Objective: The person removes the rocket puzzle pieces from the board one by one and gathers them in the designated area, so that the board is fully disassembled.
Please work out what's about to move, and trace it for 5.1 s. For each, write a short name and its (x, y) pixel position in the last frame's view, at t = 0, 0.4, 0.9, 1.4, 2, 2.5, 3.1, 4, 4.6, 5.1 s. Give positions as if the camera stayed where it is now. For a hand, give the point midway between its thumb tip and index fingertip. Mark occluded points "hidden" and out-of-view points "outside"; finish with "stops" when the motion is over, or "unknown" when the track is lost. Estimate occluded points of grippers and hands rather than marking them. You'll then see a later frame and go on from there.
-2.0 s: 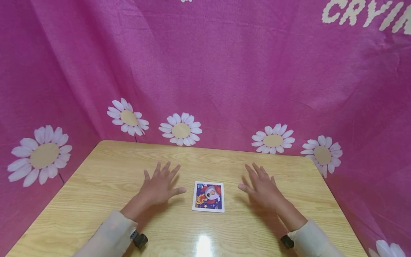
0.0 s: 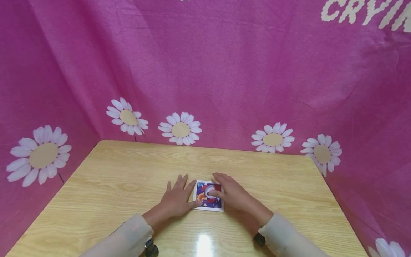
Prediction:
right hand: (213, 180) (206, 181) stops

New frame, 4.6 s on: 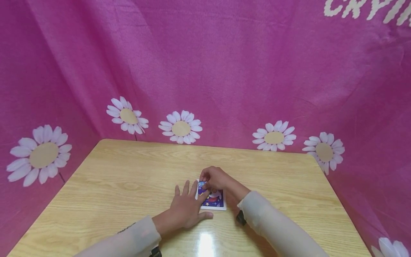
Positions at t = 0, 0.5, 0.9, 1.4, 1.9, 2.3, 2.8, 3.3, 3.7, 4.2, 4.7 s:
blue corner puzzle piece with planet: (202, 184) (202, 184) (202, 184) (202, 185) (202, 184) (202, 184) (202, 183) (204, 182) (210, 180) (222, 178) (233, 176)
right hand: (205, 182) (205, 182) (206, 180) (206, 180) (206, 180) (206, 180) (206, 179) (207, 177) (214, 175) (224, 173) (234, 172)

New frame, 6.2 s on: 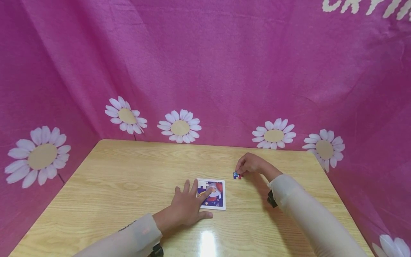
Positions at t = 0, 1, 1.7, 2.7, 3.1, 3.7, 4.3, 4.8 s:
right hand: (238, 170) (214, 180) (214, 180) (213, 178) (213, 180) (212, 180) (213, 179) (216, 175)

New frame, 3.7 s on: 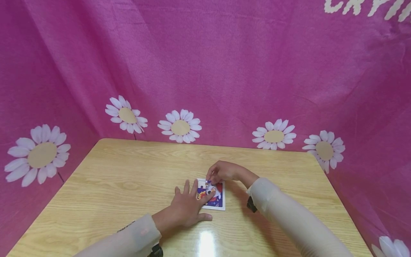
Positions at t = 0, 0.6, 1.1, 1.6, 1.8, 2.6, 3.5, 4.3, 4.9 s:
purple and white puzzle piece: (210, 184) (210, 183) (213, 182) (224, 180) (229, 179) (248, 177) (252, 177) stops
right hand: (212, 180) (213, 179) (216, 176) (226, 174) (231, 173) (249, 171) (253, 171) (250, 169) (234, 172)

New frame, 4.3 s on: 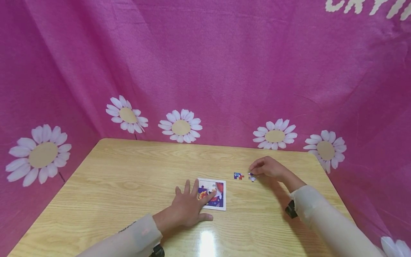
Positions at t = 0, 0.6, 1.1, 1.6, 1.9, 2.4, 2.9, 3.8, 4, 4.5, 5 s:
right hand: (251, 169) (235, 171) (223, 178) (220, 179) stops

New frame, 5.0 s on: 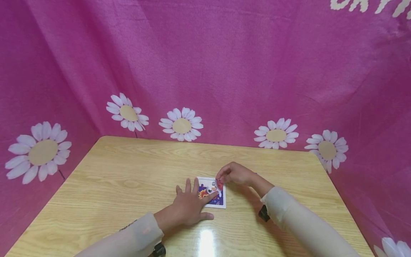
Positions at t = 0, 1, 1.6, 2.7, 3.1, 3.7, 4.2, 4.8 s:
red corner puzzle piece: (218, 183) (220, 182) (227, 180) (245, 178) (250, 178) (262, 178) (266, 177) (267, 178)
right hand: (220, 179) (222, 176) (229, 176) (245, 172) (251, 172) (261, 172) (264, 171) (267, 172)

